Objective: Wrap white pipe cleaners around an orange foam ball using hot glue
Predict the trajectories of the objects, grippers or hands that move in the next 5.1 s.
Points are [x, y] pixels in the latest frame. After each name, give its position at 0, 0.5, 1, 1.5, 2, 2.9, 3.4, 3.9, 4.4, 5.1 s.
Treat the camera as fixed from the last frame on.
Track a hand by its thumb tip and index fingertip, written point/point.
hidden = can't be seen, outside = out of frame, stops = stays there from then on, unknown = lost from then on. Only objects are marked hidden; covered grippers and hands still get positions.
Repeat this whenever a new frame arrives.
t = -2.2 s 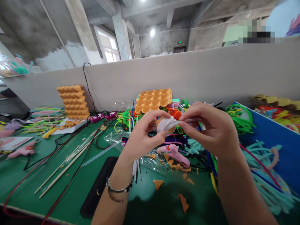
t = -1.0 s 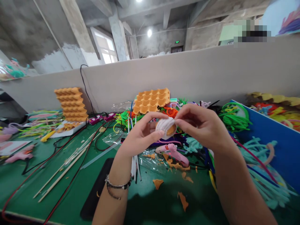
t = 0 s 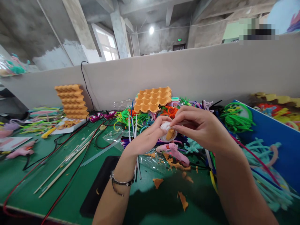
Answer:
orange foam ball wrapped in white pipe cleaner: [168, 131] [168, 131] [166, 131] [164, 129] [164, 127] [160, 123] [160, 122] [161, 122] [162, 126] [165, 131]
left hand: [168, 130]/[173, 125] [166, 133]/[176, 128] [162, 133]/[172, 126] [161, 132]/[170, 122] [163, 127]/[170, 118] [156, 115]/[166, 115] [154, 107]/[166, 112] [156, 110]/[167, 115] [161, 123]/[164, 119] [168, 134]/[171, 124]
right hand: [171, 126]/[169, 129] [170, 125]/[168, 130] [176, 124]/[173, 127] [175, 123]/[170, 127] [172, 122]/[167, 125] [185, 114]/[176, 106] unknown

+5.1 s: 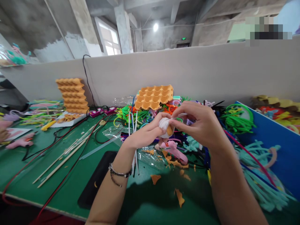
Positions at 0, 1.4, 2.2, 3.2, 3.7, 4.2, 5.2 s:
orange foam ball wrapped in white pipe cleaner: [166, 128] [162, 123] [161, 114] [164, 121] [164, 119] [164, 119] [166, 126]
left hand: [168, 130]/[172, 122] [159, 124]/[166, 116] [159, 116]/[164, 103] [160, 124]/[169, 114] [159, 125]/[169, 106] [160, 125]/[171, 107] [164, 129]/[165, 120]
right hand: [169, 121]/[172, 122] [173, 119]/[167, 122] [161, 123]/[160, 105] [166, 128]/[159, 115] [171, 114]/[177, 118] [172, 116]/[180, 120] [175, 120]/[175, 121]

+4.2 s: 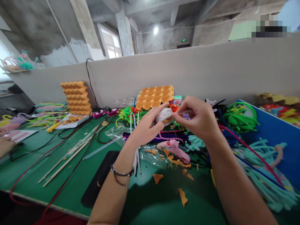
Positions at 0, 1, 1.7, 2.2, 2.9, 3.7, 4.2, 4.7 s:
orange foam ball wrapped in white pipe cleaner: [165, 117] [167, 123] [166, 125] [165, 124] [160, 120] [165, 116] [163, 119] [163, 121]
left hand: [161, 123]/[171, 105] [165, 126]/[166, 118] [165, 126]/[166, 120] [161, 125]/[162, 116] [156, 122]/[155, 112] [161, 112]/[159, 111] [160, 120]/[167, 117] [161, 121]/[165, 122]
right hand: [173, 114]/[180, 117] [175, 117]/[176, 117] [169, 119]/[171, 121] [176, 117]/[168, 119] [168, 120]/[164, 121] [164, 123]/[162, 112] [164, 125]/[160, 117] [164, 124]/[160, 115]

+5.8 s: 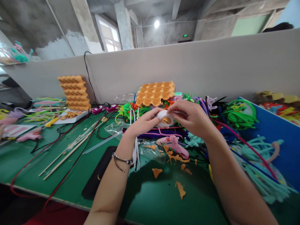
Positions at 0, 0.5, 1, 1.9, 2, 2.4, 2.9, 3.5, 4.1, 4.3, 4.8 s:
orange foam ball wrapped in white pipe cleaner: [165, 119] [163, 115] [162, 112] [163, 114] [163, 113] [165, 112] [161, 119] [161, 117] [159, 115] [159, 114] [162, 112]
left hand: [161, 121]/[168, 115] [160, 117]/[166, 110] [159, 114]/[162, 108] [158, 117]/[159, 103] [159, 117]/[158, 103] [162, 115]/[159, 102] [158, 119]/[165, 109] [156, 120]/[164, 108] [157, 114]/[164, 109] [157, 114]/[164, 108] [158, 110]/[165, 106]
right hand: [171, 113]/[168, 115] [171, 112]/[167, 115] [161, 121]/[162, 110] [166, 119]/[163, 113] [165, 119]/[163, 113] [163, 119]/[166, 108] [163, 125]/[159, 116] [162, 123]/[156, 113] [166, 111]/[161, 111] [164, 113]/[162, 111] [159, 118]/[156, 106]

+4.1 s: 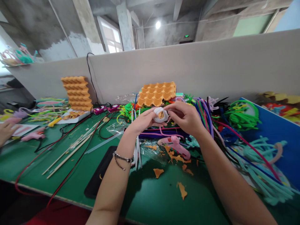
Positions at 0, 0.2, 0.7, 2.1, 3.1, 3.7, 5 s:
left hand: [159, 115]/[165, 110] [159, 115]/[165, 109] [160, 111]/[166, 106] [158, 114]/[166, 108] [157, 112]/[164, 107] [159, 112]/[164, 107] [163, 109]/[169, 104]
right hand: [168, 111]/[163, 112] [166, 113]/[163, 111] [160, 118]/[157, 106] [164, 121]/[157, 107] stops

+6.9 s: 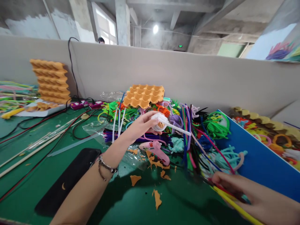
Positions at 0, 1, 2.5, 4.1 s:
orange foam ball wrapped in white pipe cleaner: [159, 122] [148, 114] [167, 126] [159, 125]
scissors with yellow and red handles: hidden [177, 127] [182, 137] [174, 175]
left hand: [161, 122]/[162, 117] [148, 113]/[151, 108] [176, 128]/[167, 123] [163, 126]/[165, 123]

